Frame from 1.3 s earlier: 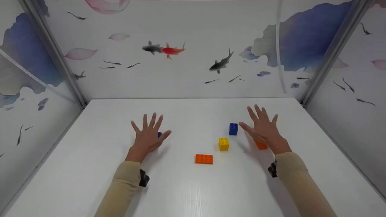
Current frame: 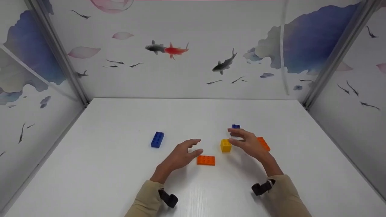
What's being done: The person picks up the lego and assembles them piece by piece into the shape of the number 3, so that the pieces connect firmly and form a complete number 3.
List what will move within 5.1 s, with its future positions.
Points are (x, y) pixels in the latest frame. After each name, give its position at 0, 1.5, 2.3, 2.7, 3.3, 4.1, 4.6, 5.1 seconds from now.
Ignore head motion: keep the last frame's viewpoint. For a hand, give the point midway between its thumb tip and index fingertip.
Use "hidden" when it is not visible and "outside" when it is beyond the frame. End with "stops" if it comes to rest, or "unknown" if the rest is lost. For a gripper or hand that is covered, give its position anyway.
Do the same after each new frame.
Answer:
yellow square brick: (226, 146) (220, 144) (213, 150) (212, 155) stops
left hand: (204, 145) (205, 158) (204, 158) (205, 158) (204, 158) (204, 158) (197, 151) (177, 143)
right hand: (230, 135) (224, 142) (217, 149) (215, 153) stops

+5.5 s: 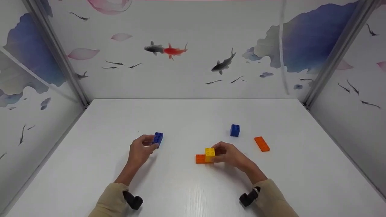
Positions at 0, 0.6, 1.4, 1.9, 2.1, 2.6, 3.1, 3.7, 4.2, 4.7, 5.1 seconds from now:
long blue brick: (157, 139) (157, 140) (158, 139) (166, 134) (173, 135) (190, 141) (198, 144) (203, 148) (206, 148) stops
left hand: (160, 141) (159, 141) (159, 140) (167, 135) (174, 136) (190, 141) (197, 144) (202, 147) (204, 147) stops

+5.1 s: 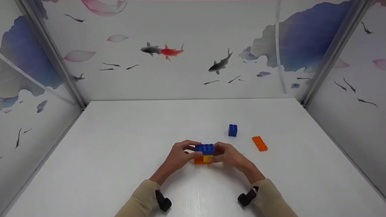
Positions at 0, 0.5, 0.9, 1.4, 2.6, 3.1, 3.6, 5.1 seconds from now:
right hand: (212, 154) (212, 154) (212, 155) (212, 154) (212, 154) (212, 154) (212, 154) (216, 142)

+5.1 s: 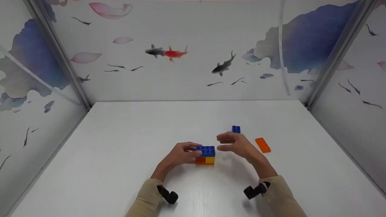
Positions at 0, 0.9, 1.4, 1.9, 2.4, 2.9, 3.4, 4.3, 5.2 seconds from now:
blue square brick: (236, 130) (236, 130) (236, 130) (235, 132) (234, 128) (229, 127) (218, 130) (212, 140) (211, 144)
right hand: (219, 143) (242, 118) (241, 126) (241, 129) (240, 125) (234, 122) (224, 126) (216, 137) (215, 141)

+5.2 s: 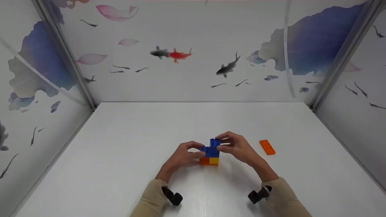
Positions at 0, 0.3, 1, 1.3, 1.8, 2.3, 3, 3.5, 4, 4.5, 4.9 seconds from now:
right hand: (219, 143) (219, 143) (218, 145) (218, 144) (221, 142) (247, 136) (275, 134) (273, 143) (271, 147) stops

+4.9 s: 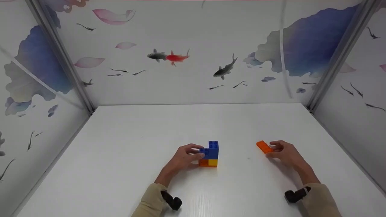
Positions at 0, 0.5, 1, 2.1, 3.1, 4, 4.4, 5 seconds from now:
flat orange brick: (265, 148) (265, 146) (258, 139) (230, 134) (211, 138) (209, 142) stops
right hand: (270, 150) (269, 147) (263, 141) (238, 137) (220, 139) (217, 142) stops

